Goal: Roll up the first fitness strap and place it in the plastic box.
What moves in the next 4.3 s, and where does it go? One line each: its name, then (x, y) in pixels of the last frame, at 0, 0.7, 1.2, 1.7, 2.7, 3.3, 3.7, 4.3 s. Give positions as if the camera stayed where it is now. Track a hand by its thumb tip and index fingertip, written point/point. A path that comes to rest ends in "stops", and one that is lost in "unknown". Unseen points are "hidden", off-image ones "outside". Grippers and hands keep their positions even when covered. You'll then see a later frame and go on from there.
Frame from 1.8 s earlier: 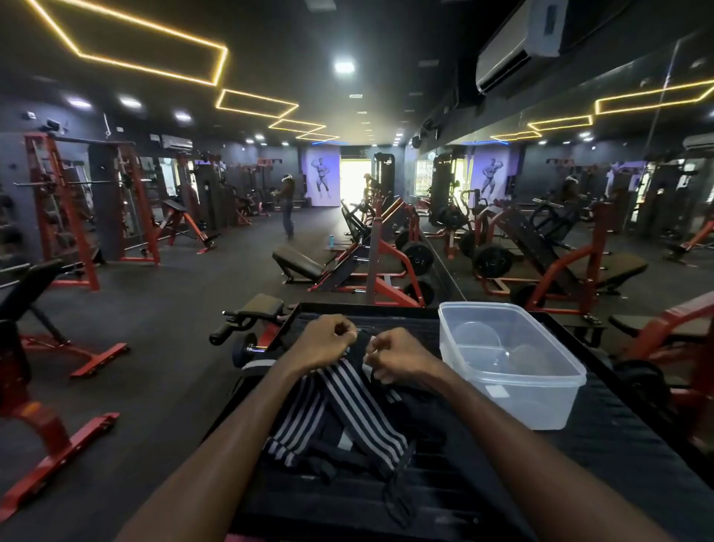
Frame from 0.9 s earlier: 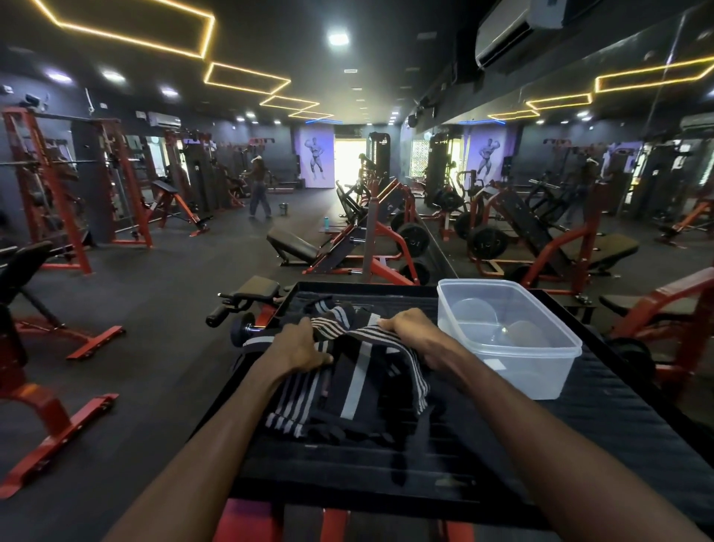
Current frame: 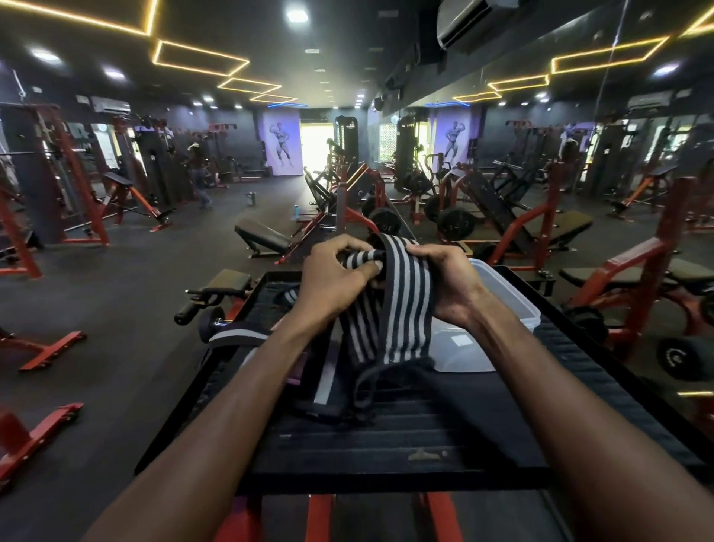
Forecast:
black wrist strap with four grey stripes: (402, 285) (430, 299) (438, 281) (454, 293) (486, 413) (474, 424) (464, 424) (463, 426)
left hand: (377, 265)/(374, 251) (409, 325)/(378, 343) (402, 288)/(402, 252) (417, 310)/(416, 281) (473, 317)/(464, 327) (444, 325)/(451, 330) (446, 323)/(449, 326) (447, 323)/(450, 324)
right hand: (405, 255)/(381, 258) (433, 293)/(425, 286) (472, 309)/(452, 309) (498, 292)/(485, 289) (472, 333)/(465, 323) (451, 329)/(451, 327) (451, 331)/(453, 327) (454, 327)/(449, 324)

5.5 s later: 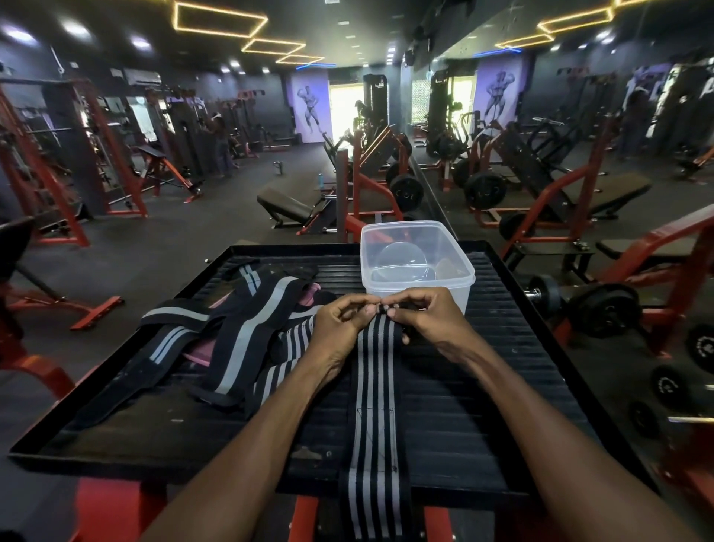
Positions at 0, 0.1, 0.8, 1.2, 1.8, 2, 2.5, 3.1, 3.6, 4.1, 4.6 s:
black wrist strap with four grey stripes: (376, 419) (376, 417) (379, 417) (380, 413) (380, 413) (377, 411) (379, 409) (386, 406) (385, 405) (384, 379) (376, 382)
left hand: (373, 312)/(376, 301) (371, 312)/(372, 300) (372, 307)/(375, 304) (372, 301)/(378, 303) (367, 302)/(376, 303) (361, 303)/(374, 304) (376, 312)/(380, 300) (377, 306)/(379, 302) (375, 303)/(381, 310) (366, 303)/(376, 299) (367, 304)/(378, 310)

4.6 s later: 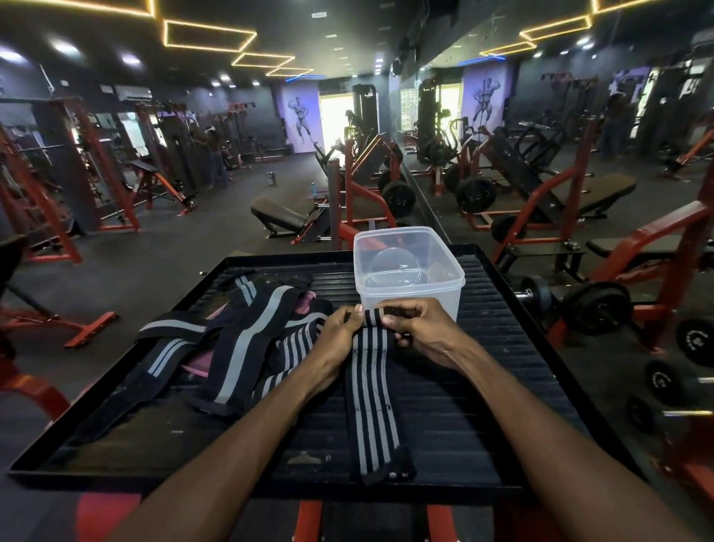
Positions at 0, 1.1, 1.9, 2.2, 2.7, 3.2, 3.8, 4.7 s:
black wrist strap with four grey stripes: (373, 386) (378, 377) (379, 372) (380, 371) (377, 368) (377, 360) (376, 353) (370, 337)
left hand: (361, 310)/(372, 315) (366, 306)/(374, 313) (368, 319)/(371, 307) (369, 314)/(373, 315) (369, 332)/(375, 310) (375, 330)/(377, 315) (371, 332)/(373, 317) (362, 325)/(369, 319)
right hand: (382, 324)/(374, 312) (384, 323)/(381, 309) (380, 313)/(375, 313) (383, 327)/(373, 312) (386, 323)/(375, 323) (383, 323)/(376, 313) (380, 323)/(378, 321) (386, 322)/(375, 328)

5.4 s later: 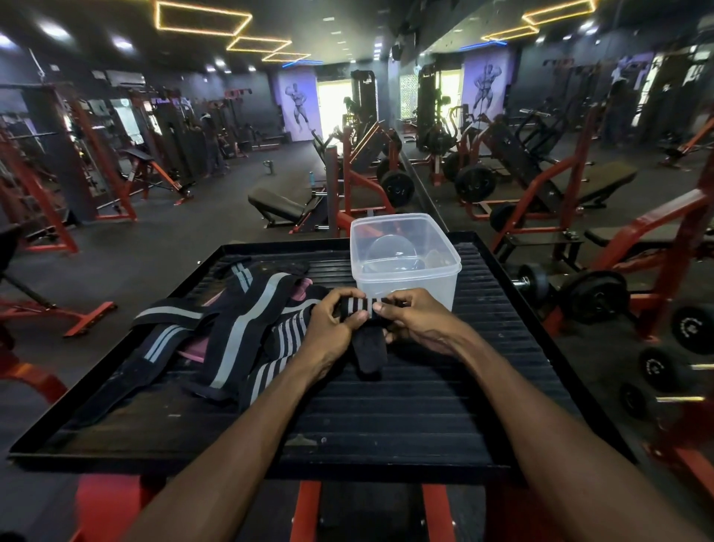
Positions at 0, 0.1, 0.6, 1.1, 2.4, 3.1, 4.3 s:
black wrist strap with four grey stripes: (361, 317) (365, 311) (369, 311) (371, 309) (377, 313) (345, 327) hidden
black wrist strap with four grey stripes: (282, 344) (282, 344) (282, 344) (282, 344) (282, 344) (286, 371) (316, 347)
left hand: (365, 313)/(365, 296) (367, 307)/(364, 295) (368, 311)/(368, 297) (368, 318)/(368, 298) (348, 298)/(351, 292) (313, 307)/(317, 307) (324, 308)/(315, 344)
right hand: (373, 308)/(372, 312) (375, 308)/(373, 303) (374, 306)/(371, 305) (371, 308)/(373, 309) (406, 324)/(417, 317) (404, 314)/(404, 310) (394, 289)/(384, 282)

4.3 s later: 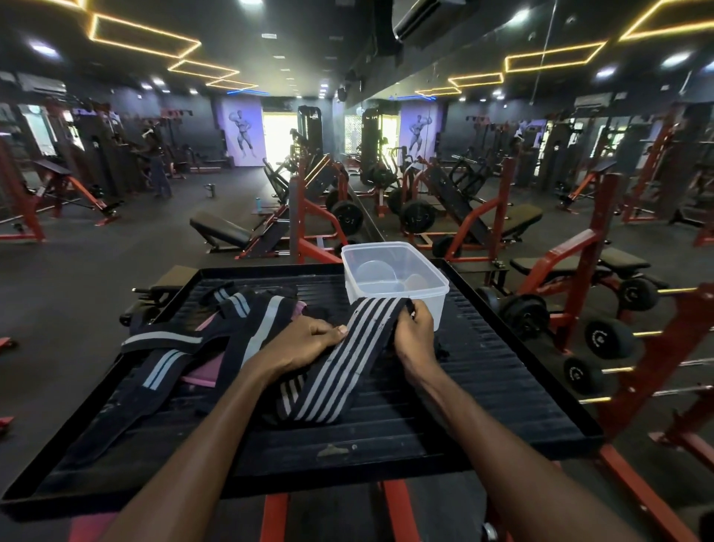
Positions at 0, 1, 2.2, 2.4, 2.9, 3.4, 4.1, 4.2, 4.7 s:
black wrist strap with four grey stripes: (344, 360) (364, 324) (349, 360) (352, 368) (363, 362) (364, 351) (373, 349) (380, 359) (376, 416)
left hand: (348, 324)/(341, 358) (359, 279)/(375, 298) (342, 333)/(342, 351) (341, 344)/(341, 340) (327, 342)/(320, 350) (308, 303)/(309, 307) (303, 297)/(306, 295) (305, 292)/(314, 291) (335, 298)/(340, 303)
right hand: (402, 307)/(392, 301) (399, 323)/(390, 303) (362, 363)/(347, 307) (367, 350)/(355, 344) (391, 344)/(392, 349) (365, 348)/(358, 328) (377, 350)/(362, 335) (383, 336)/(365, 327) (364, 379)/(374, 396)

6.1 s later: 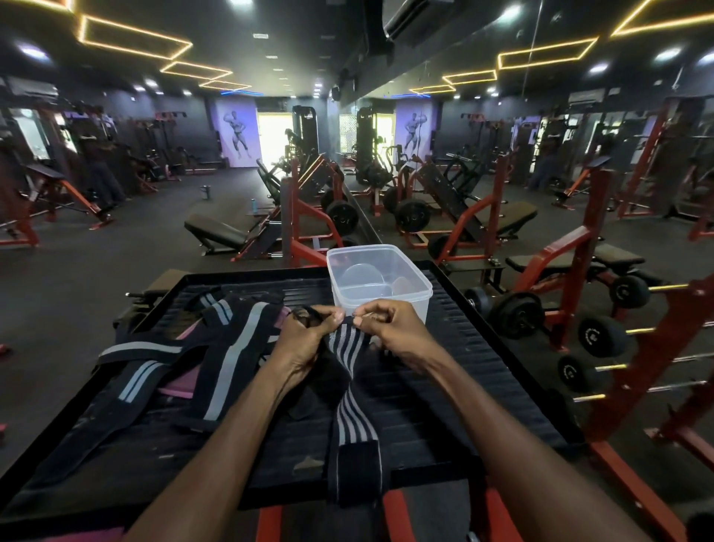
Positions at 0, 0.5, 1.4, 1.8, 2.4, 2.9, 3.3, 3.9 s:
black wrist strap with four grey stripes: (354, 408) (353, 417) (354, 422) (356, 421) (361, 426) (355, 408) (356, 406) (357, 403)
left hand: (343, 319)/(343, 313) (332, 330)/(336, 323) (329, 338)/(332, 334) (329, 337)/(332, 331) (335, 340)/(333, 334) (330, 333)/(331, 330) (335, 336)/(333, 328) (330, 330)/(333, 332)
right hand: (355, 322)/(355, 321) (346, 324)/(343, 319) (342, 331)/(339, 329) stops

